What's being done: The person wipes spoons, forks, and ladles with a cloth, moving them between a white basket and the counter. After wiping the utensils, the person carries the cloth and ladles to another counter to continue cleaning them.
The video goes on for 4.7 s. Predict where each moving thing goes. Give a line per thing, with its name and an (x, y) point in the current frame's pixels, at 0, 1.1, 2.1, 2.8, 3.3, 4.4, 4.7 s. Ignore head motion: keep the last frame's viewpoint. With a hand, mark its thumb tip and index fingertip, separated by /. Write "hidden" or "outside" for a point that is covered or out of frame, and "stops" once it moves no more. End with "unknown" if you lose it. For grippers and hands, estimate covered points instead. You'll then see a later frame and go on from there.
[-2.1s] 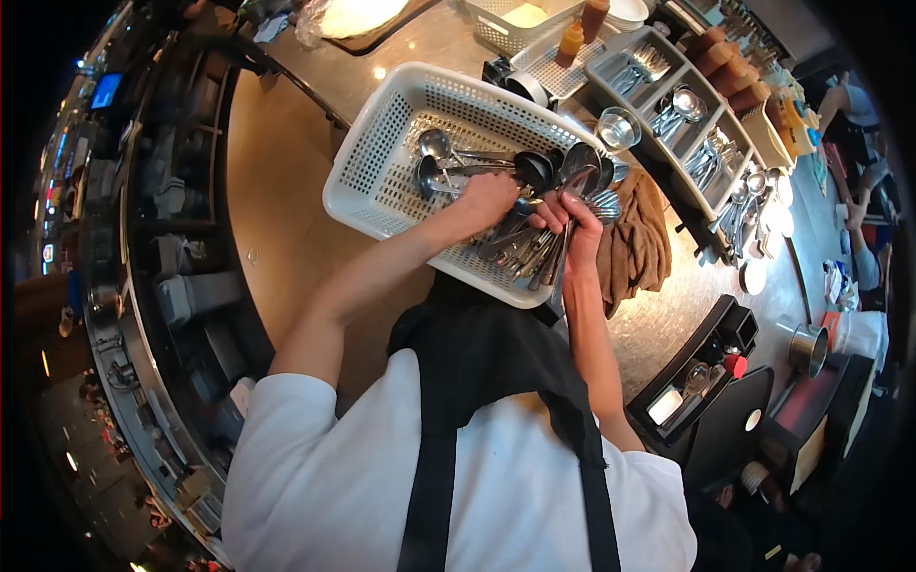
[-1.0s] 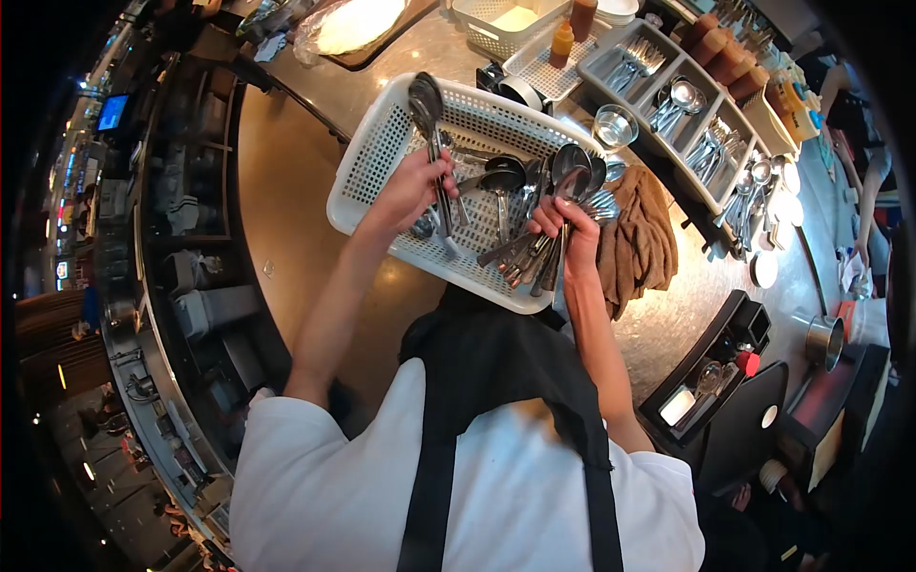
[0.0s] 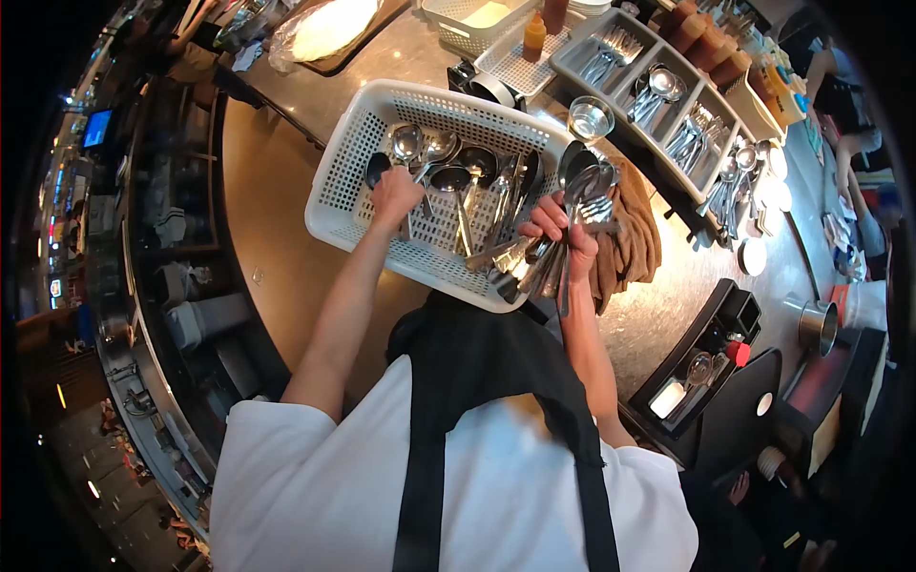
bunch of metal spoons and forks: (568, 214) (685, 288) (629, 262) (628, 258) (632, 260) (630, 254) (627, 253)
left hand: (412, 188)/(406, 186) (513, 231)/(522, 227) (475, 199)/(467, 197) (493, 205)/(484, 199) (453, 130)/(449, 127) (447, 186)/(457, 177) (473, 179)/(472, 170)
right hand: (581, 217)/(567, 205) (661, 279)/(665, 271) (615, 256)/(625, 244) (612, 255)/(624, 244) (617, 255)/(630, 244) (612, 252)/(630, 240) (611, 246)/(628, 236)

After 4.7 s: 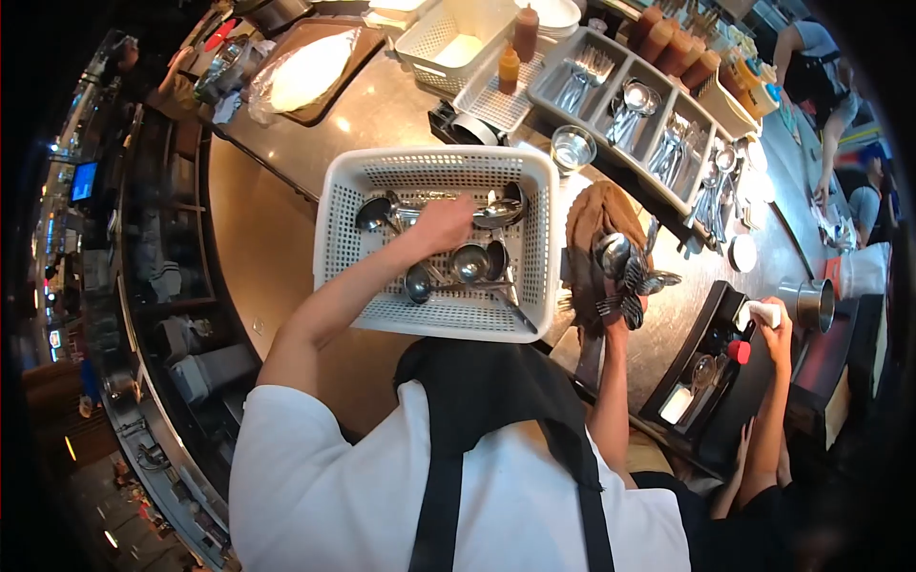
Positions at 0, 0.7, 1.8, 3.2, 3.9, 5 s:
bunch of metal spoons and forks: (621, 276) (662, 287) (657, 316) (736, 369) (734, 353) (747, 330)
brown cloth: (598, 219) (598, 219) (598, 219) (675, 286) (661, 274) (719, 268)
left hand: (465, 223)/(463, 214) (445, 247)/(452, 231) (619, 334)/(624, 320) (724, 288)/(720, 270) (661, 267)/(675, 238) (725, 231)/(730, 226)
right hand: (605, 272)/(620, 260) (646, 283)/(647, 269) (642, 306)/(636, 298) (738, 374)/(731, 381) (740, 361)/(733, 368) (738, 329)/(730, 331)

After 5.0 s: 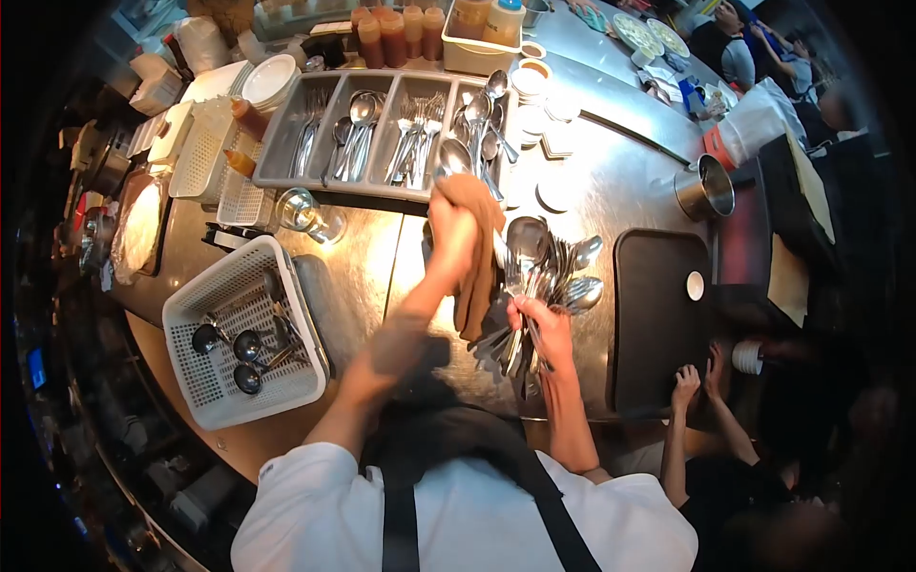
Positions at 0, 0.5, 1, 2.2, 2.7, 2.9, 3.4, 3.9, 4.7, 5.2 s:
bunch of metal spoons and forks: (538, 293) (505, 307) (484, 313) (476, 342) (477, 346) (488, 331) (495, 306) (464, 306) (462, 304) (489, 297)
brown cloth: (475, 240) (420, 222) (404, 249) (386, 280) (378, 265) (405, 236) (418, 266) (386, 272) (399, 281) (429, 284)
left hand: (466, 195)/(472, 186) (439, 218)/(433, 205) (421, 247)/(401, 227) (380, 271)/(391, 248) (346, 240)/(364, 230) (373, 168)/(384, 161) (415, 266)/(433, 250) (398, 262)/(404, 254) (415, 276)/(420, 276) (458, 295)/(458, 288)
right hand: (522, 298)/(512, 307) (489, 329)/(482, 310) (465, 339)/(462, 303) (445, 376)/(441, 329) (455, 375)/(456, 326) (466, 353)/(469, 304) (473, 330)/(474, 286) (435, 335)/(440, 325) (434, 333)/(445, 311) (454, 321)/(463, 326)

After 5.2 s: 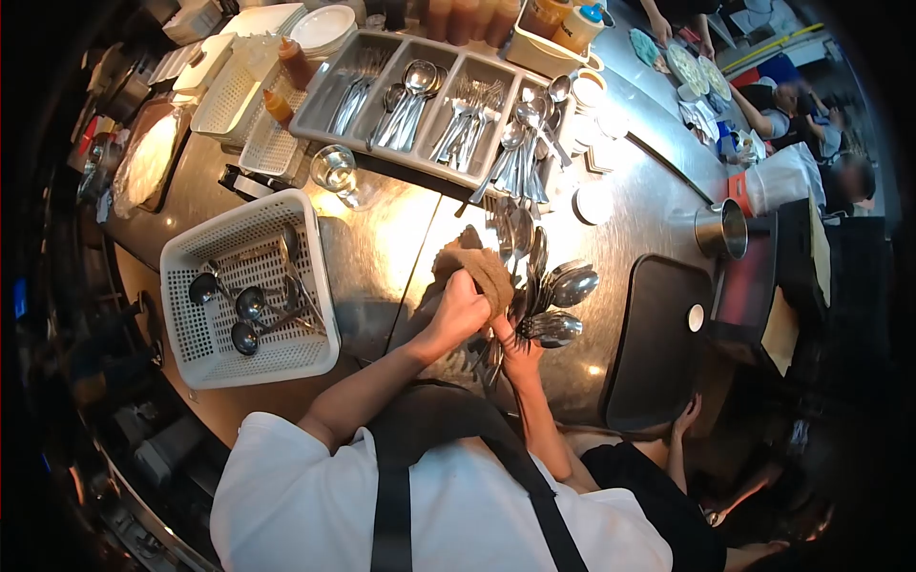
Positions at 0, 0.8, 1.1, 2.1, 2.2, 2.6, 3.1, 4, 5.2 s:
bunch of metal spoons and forks: (530, 297) (544, 312) (550, 318) (555, 325) (550, 326) (532, 324) (487, 317) (496, 351) (466, 347)
brown cloth: (477, 275) (502, 244) (500, 247) (522, 260) (513, 247) (450, 253) (410, 251) (405, 283) (415, 280)
left hand: (504, 291)/(502, 283) (513, 244)/(514, 220) (518, 253)/(514, 217) (558, 268)/(554, 270) (530, 255)/(523, 238) (463, 241)/(467, 222) (414, 238)/(421, 215) (411, 280)/(422, 245) (398, 276)/(418, 266)
right hand: (493, 315)/(498, 320) (514, 329)/(518, 306) (530, 331)/(529, 303) (531, 333)/(532, 302) (523, 338)/(525, 306) (503, 338)/(514, 305) (451, 336)/(461, 301) (459, 358)/(474, 334) (437, 376)/(440, 353)

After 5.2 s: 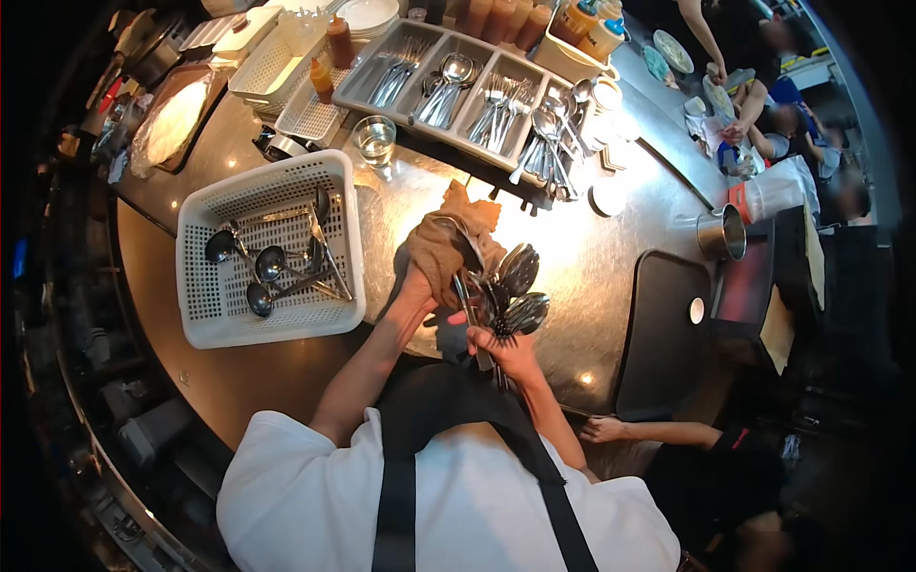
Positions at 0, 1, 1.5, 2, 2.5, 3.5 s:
bunch of metal spoons and forks: (501, 303) (537, 239) (530, 273) (547, 264) (565, 264) (572, 301)
brown cloth: (449, 243) (471, 179) (464, 189) (488, 239) (493, 238) (514, 257)
left hand: (434, 237)/(453, 231) (468, 114)/(482, 130) (462, 185)/(468, 171) (502, 228)/(498, 216) (520, 242)/(525, 230) (536, 260)/(543, 258)
right hand: (472, 329)/(474, 310) (515, 243)/(509, 230) (505, 277)/(501, 276) (528, 262)/(524, 268) (545, 261)/(542, 256) (551, 307)/(547, 302)

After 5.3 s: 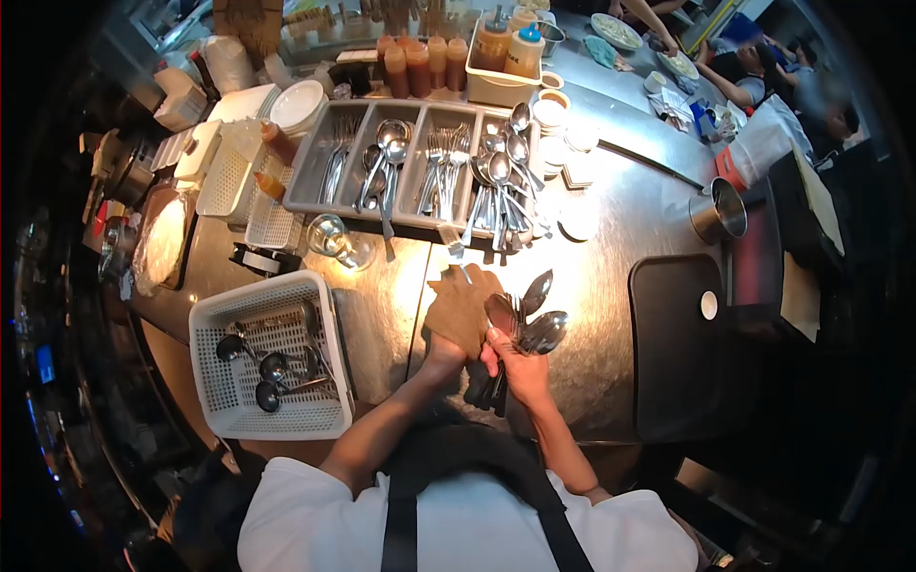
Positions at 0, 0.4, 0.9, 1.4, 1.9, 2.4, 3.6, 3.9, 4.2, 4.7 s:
bunch of metal spoons and forks: (515, 332) (537, 309) (527, 364) (583, 300) (527, 323) (524, 333) (522, 290) (500, 311) (516, 299) (492, 316)
brown cloth: (461, 306) (456, 270) (450, 288) (520, 262) (471, 287) (456, 281) (441, 285) (447, 297) (461, 322) (428, 235)
long-handled metal spoon: hidden hidden (480, 333) (535, 268) (592, 297) stops
left hand: (489, 308)/(484, 296) (477, 265)/(482, 260) (465, 276)/(461, 260) (543, 260)/(540, 243) (495, 285)/(492, 264) (454, 275)/(459, 263) (463, 284)/(460, 266) (480, 312)/(477, 291) (488, 349)/(485, 319) (405, 194)/(414, 191)
right hand: (491, 332)/(488, 338) (524, 301)/(511, 304) (503, 365)/(505, 358) (567, 295)/(562, 285) (512, 322)/(504, 325) (502, 345)/(503, 335) (501, 292)/(497, 299) (476, 320)/(474, 316) (494, 309)/(494, 301) (471, 326)/(468, 323)

